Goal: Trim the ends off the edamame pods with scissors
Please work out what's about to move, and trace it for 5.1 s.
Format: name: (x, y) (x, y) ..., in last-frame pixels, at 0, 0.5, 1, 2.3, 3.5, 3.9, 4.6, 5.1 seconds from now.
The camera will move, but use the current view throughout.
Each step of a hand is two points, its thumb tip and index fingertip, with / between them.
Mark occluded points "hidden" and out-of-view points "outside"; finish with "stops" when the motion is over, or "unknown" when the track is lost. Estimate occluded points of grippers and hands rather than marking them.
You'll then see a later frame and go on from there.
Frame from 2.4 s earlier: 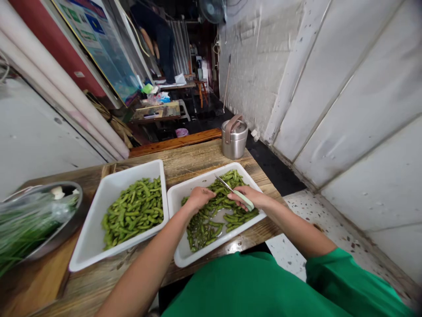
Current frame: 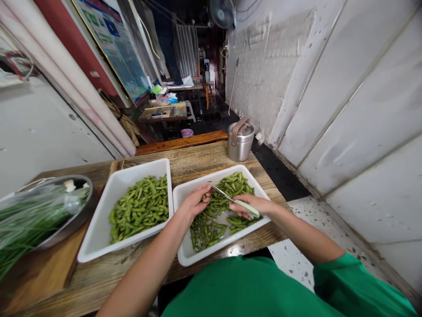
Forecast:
handful of green edamame pods: (204, 195) (207, 192) (217, 192) hidden hidden hidden hidden hidden
handful of green edamame pods: hidden hidden hidden hidden (216, 193) (217, 195) (214, 191) (206, 189)
left hand: (213, 188)/(211, 187) (212, 188)/(213, 186) (221, 192)/(217, 198) unknown
right hand: (231, 208)/(234, 211) (232, 203)/(233, 205) (231, 208)/(233, 206) (233, 203)/(237, 204) (231, 204)/(239, 211) (230, 210)/(240, 211) (231, 202)/(232, 211) (232, 198)/(240, 204)

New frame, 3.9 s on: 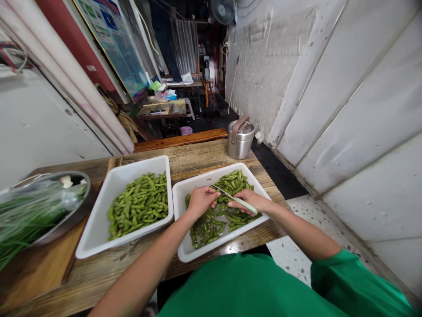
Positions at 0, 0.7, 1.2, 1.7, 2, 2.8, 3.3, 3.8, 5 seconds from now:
handful of green edamame pods: (216, 193) (214, 189) (206, 187) (207, 188) (208, 189) (215, 189) (213, 192) (210, 191) (204, 195)
left hand: (220, 194)/(217, 195) (216, 187)/(209, 191) (211, 190)/(211, 189) (224, 198)/(223, 199) (219, 191)/(215, 191) (220, 191)/(218, 193) (219, 193)/(218, 190) (216, 189)/(212, 190) (208, 191)/(210, 190)
right hand: (230, 207)/(239, 209) (231, 199)/(232, 209) (232, 195)/(239, 202) (233, 197)/(239, 201) (231, 198)/(238, 206) (231, 200)/(237, 208) (232, 203)/(241, 206) (230, 201)/(236, 207) (231, 200)/(240, 205)

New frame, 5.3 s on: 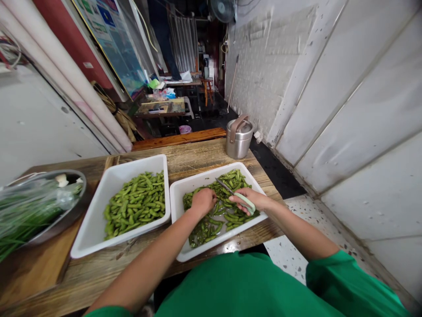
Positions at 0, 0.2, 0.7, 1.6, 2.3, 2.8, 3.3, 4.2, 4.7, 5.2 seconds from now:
handful of green edamame pods: (204, 193) (205, 192) (208, 190) (205, 189) (211, 193) (212, 193) (211, 193) (212, 191) (213, 187) (201, 184)
left hand: (217, 200)/(217, 201) (220, 204)/(221, 203) (213, 190)/(213, 188) (214, 189)/(212, 187) (218, 192)/(215, 189) (216, 193)/(215, 190) (216, 191)/(215, 190) (216, 191)/(216, 185) (218, 190)/(216, 192) (204, 186)/(204, 188)
right hand: (230, 198)/(238, 203) (230, 200)/(238, 204) (228, 199)/(236, 204) (229, 199)/(237, 206) (228, 193)/(230, 204) (228, 194)/(230, 205) (228, 198)/(234, 206) (229, 200)/(237, 204) stops

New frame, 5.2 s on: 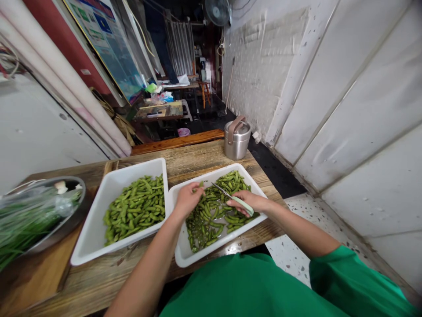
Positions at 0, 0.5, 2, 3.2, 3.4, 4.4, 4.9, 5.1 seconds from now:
left hand: (204, 188)/(204, 191) (202, 207)/(207, 207) (211, 195)/(208, 193) (207, 194)/(207, 195) (209, 202)/(211, 202) (215, 195)/(212, 198) (208, 189)/(206, 190) (209, 187)/(207, 189)

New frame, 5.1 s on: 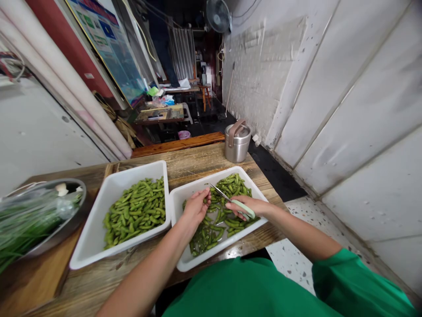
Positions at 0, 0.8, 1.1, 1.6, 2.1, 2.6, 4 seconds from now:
handful of green edamame pods: (206, 197) (211, 198) (215, 201) (209, 196) stops
left hand: (210, 190)/(208, 192) (212, 193)/(209, 195) (216, 195)/(213, 196) (214, 200)/(213, 199) (215, 195)/(212, 195) (211, 187)/(209, 190) (214, 192)/(214, 190)

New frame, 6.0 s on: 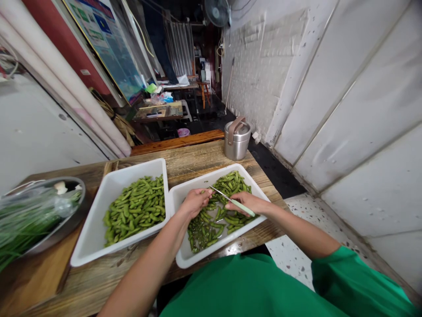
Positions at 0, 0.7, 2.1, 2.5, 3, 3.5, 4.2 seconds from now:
scissors with pale green handles: (233, 201) (235, 197) (238, 191) (236, 194) (235, 196) stops
right hand: (227, 210)/(236, 210) (228, 203)/(235, 205) (230, 194)/(237, 199) (229, 201)/(236, 201) (228, 202)/(233, 204) (228, 206)/(232, 205) (228, 207)/(235, 208)

